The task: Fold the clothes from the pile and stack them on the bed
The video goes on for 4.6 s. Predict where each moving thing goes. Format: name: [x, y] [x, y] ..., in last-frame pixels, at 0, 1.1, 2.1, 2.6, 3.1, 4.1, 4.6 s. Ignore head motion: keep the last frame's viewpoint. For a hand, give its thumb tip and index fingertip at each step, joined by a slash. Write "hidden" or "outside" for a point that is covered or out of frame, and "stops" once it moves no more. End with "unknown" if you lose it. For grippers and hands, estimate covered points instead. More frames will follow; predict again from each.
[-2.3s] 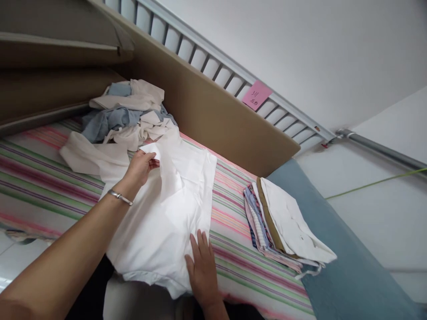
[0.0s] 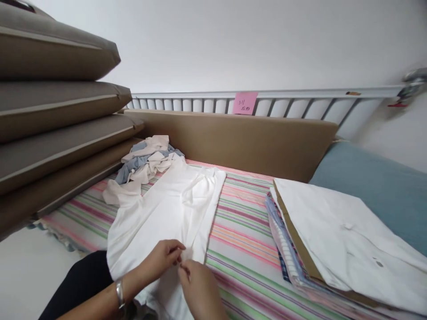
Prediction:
white long-sleeved shirt: [163, 222] [170, 224] [177, 192] [178, 193] [172, 212] [155, 230] [155, 230]
left hand: [182, 247]/[186, 247] [187, 184]/[184, 187] [213, 173]/[212, 173] [225, 177]/[222, 175] [197, 226]/[204, 215] [104, 254]/[108, 246] [105, 262]/[114, 266]

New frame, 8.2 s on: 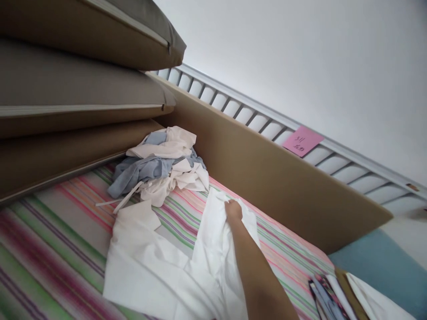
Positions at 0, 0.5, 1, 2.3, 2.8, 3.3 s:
white long-sleeved shirt: [207, 280] [207, 275] [208, 301] outside outside outside
right hand: [225, 202]/[228, 203] [160, 220]/[162, 211] [167, 224]/[165, 218] unknown

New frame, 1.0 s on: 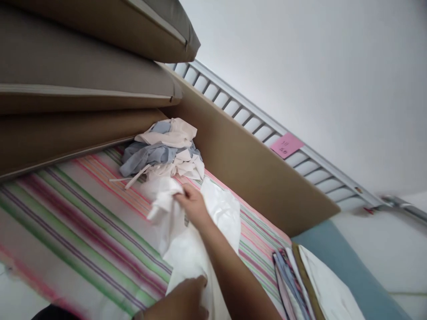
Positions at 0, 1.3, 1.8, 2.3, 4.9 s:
white long-sleeved shirt: [204, 249] [210, 312] [205, 301] [207, 298] [209, 279]
left hand: [211, 313]/[214, 293] outside outside outside outside

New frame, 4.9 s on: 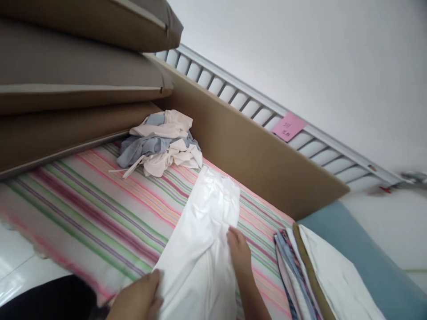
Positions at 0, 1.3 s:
white long-sleeved shirt: [204, 253] [203, 291]
left hand: [157, 297]/[161, 288] outside
right hand: [228, 234]/[228, 229] outside

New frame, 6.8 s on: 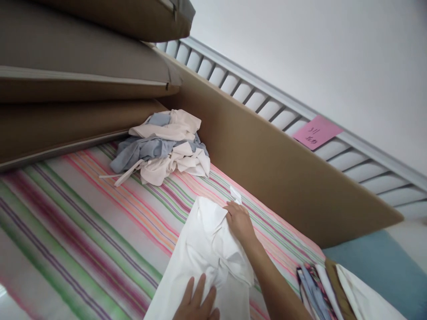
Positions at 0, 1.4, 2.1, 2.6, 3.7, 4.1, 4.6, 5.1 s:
white long-sleeved shirt: [206, 267] [207, 266] [199, 271] outside outside hidden outside outside
left hand: [215, 310]/[216, 295] [210, 312]/[218, 305] outside/[218, 318] [193, 314]/[202, 291] outside unknown
right hand: [228, 214]/[221, 211] [244, 226]/[241, 223] [200, 250]/[196, 242] outside outside unknown

